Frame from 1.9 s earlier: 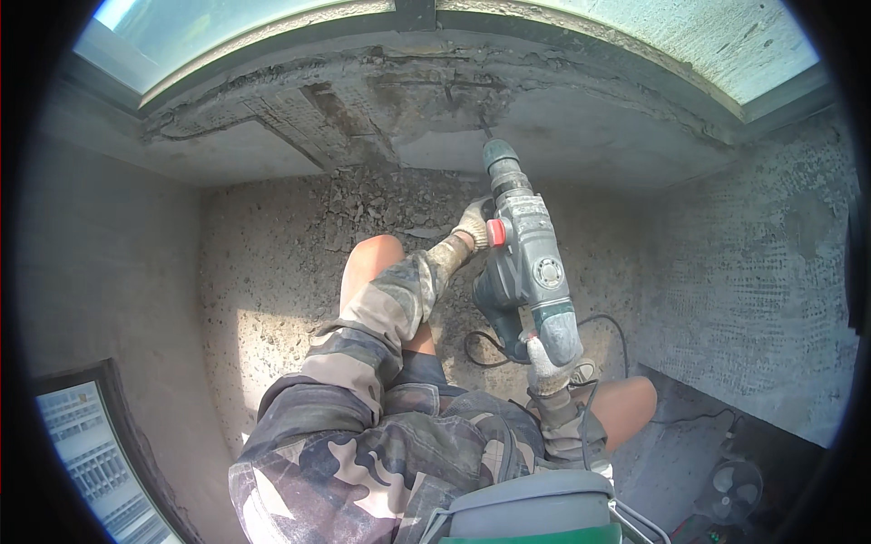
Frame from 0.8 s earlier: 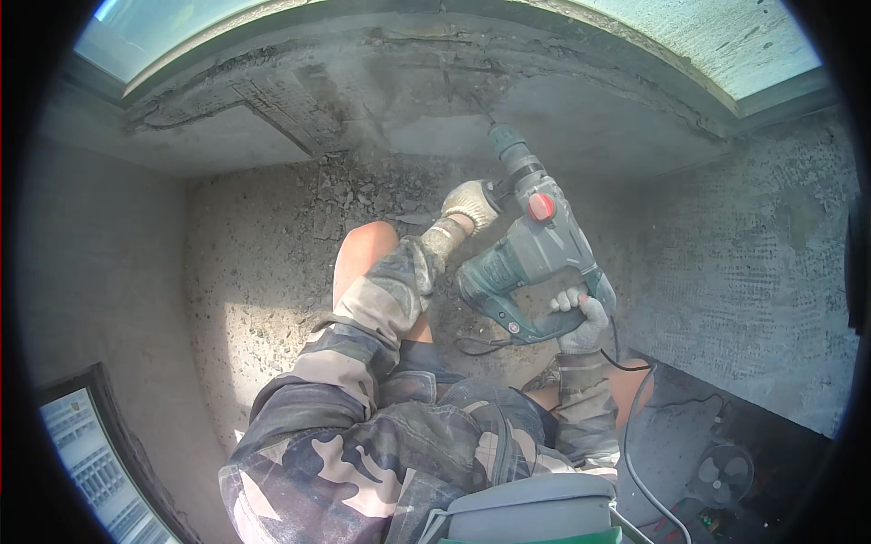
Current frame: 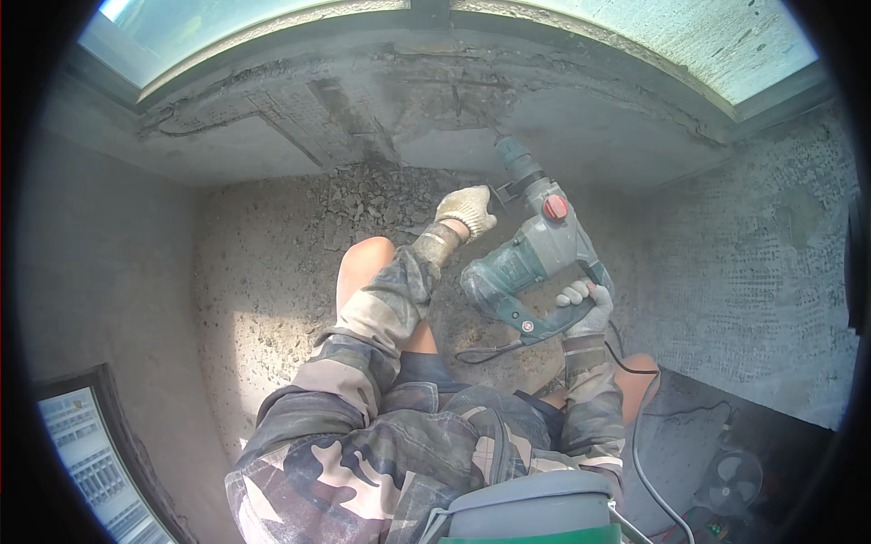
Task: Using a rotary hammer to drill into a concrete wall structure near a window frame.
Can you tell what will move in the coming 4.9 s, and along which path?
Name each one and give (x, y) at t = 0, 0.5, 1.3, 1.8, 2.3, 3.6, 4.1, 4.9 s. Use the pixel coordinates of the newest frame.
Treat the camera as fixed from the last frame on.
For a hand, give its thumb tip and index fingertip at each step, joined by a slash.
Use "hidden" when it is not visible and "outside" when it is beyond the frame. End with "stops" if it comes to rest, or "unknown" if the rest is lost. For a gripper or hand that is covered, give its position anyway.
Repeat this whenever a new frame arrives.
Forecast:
gray and teal rotary hammer: (544, 242) (550, 238) (553, 231) (552, 227) (552, 225) (574, 190) (587, 192) (534, 273)
left hand: (491, 218)/(480, 204) (496, 216)/(485, 201) (492, 223)/(487, 193) (486, 216)/(482, 188) (502, 209)/(488, 195) (545, 188)/(535, 192) (544, 187)/(532, 189) (517, 219)/(539, 227)
right hand: (597, 287)/(593, 288) (602, 279)/(600, 280) (599, 265)/(595, 263) (600, 259)/(597, 257) (611, 269)/(608, 261) (678, 236)/(668, 225) (678, 215)/(671, 211) (518, 381)/(541, 357)

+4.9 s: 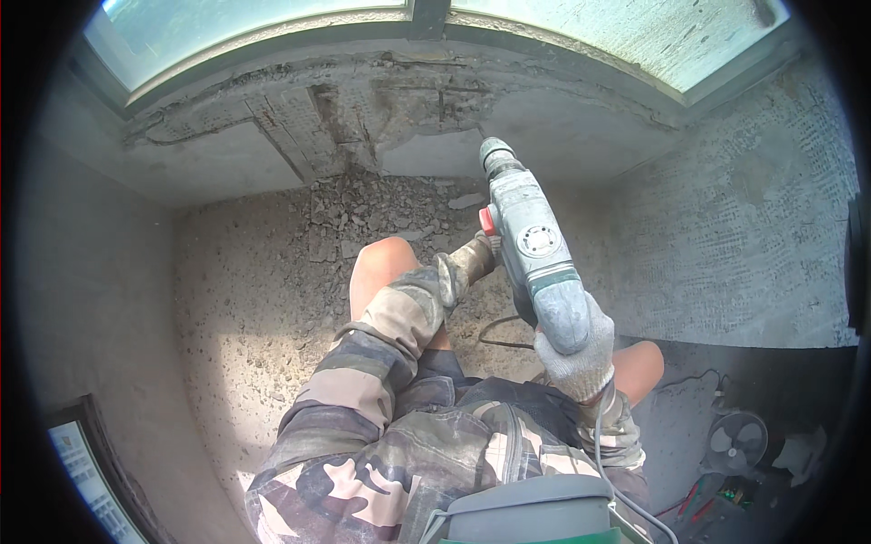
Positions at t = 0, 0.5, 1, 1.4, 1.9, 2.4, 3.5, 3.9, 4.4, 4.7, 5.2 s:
gray and teal rotary hammer: (531, 245) (519, 234) (523, 224) (524, 224) (515, 218) (516, 227) (530, 238) (525, 237) (515, 241) stops
left hand: (506, 205)/(524, 213) (504, 195)/(533, 201) (555, 233)/(558, 239) (555, 242)/(558, 246) (533, 230)/(541, 235) (500, 213)/(514, 217) (501, 206)/(501, 202) (487, 196)/(491, 195) (489, 204)/(482, 194) (492, 210)/(483, 200) (491, 210)/(482, 199)
right hand: (540, 332)/(556, 306) (511, 317)/(527, 292) (524, 292)/(535, 290) (528, 291)/(542, 287) (533, 288)/(546, 274) (537, 309)/(549, 285) (539, 314)/(542, 297) (533, 310)/(535, 295) (524, 313)/(528, 294) (529, 313)/(535, 295) (530, 315)/(536, 296)

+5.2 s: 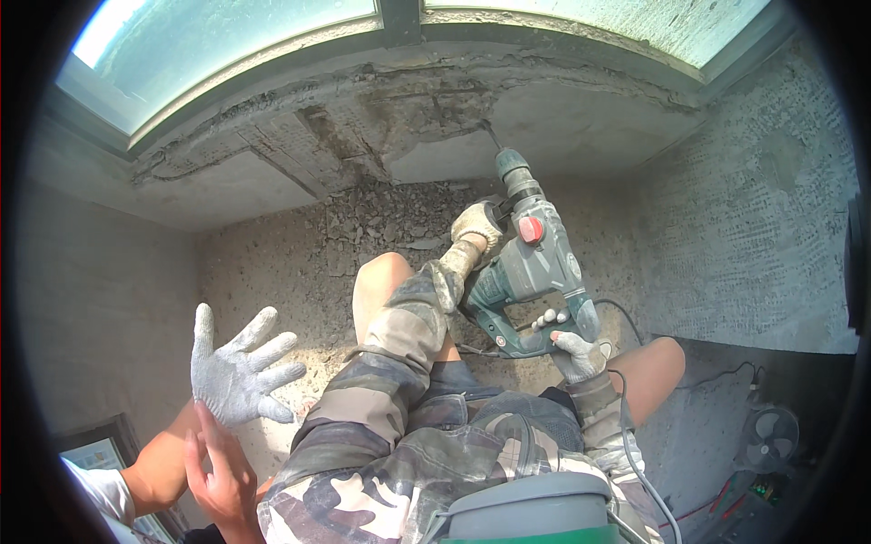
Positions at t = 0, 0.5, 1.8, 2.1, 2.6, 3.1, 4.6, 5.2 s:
left hand: (513, 223)/(503, 210) (511, 223)/(501, 211) (509, 219)/(499, 213) (515, 220)/(504, 211) (514, 222)/(499, 212) (517, 222)/(501, 211) (495, 215)/(483, 213) (497, 212)/(480, 209)
right hand: (557, 338)/(563, 318) (558, 337)/(563, 318) (561, 336)/(567, 315) (564, 331)/(569, 313) (576, 314)/(581, 305) (559, 324)/(567, 307) (553, 322)/(561, 306) (551, 320)/(559, 304)

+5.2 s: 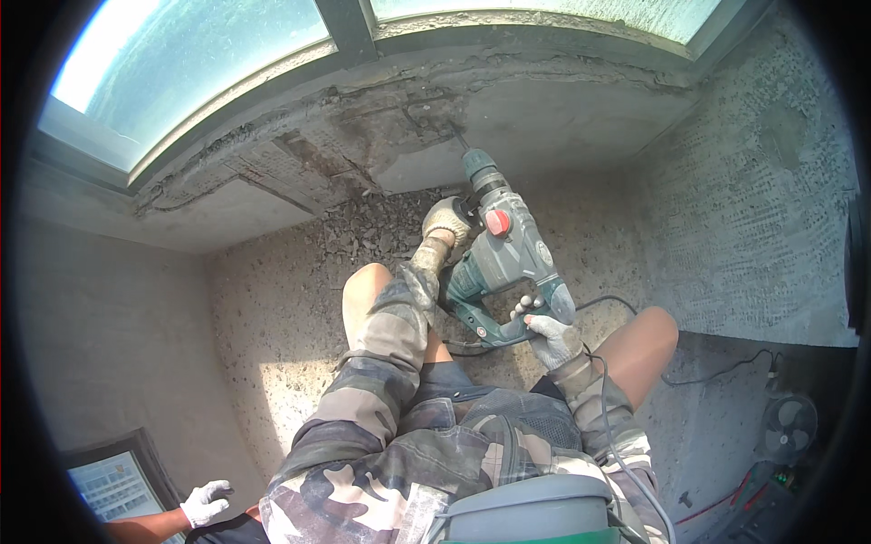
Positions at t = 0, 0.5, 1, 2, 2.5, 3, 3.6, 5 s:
gray and teal rotary hammer: (508, 252) (511, 251) (519, 259) (440, 302) (300, 322) (257, 413) (328, 431) (552, 442)
gray power cord: (615, 299) (615, 299) (615, 299) (680, 340) (750, 517) hidden hidden hidden
left hand: (479, 215)/(465, 214) (485, 210)/(471, 209) (486, 228)/(477, 226) (414, 256)/(401, 269) (196, 191)/(175, 228) (205, 327)/(206, 342) (245, 384)/(263, 382) (523, 426)/(532, 415)
right hand: (531, 323)/(539, 306) (542, 319)/(547, 302) (565, 309)/(565, 296) (456, 453)/(482, 436) (724, 514)/(722, 517) unknown

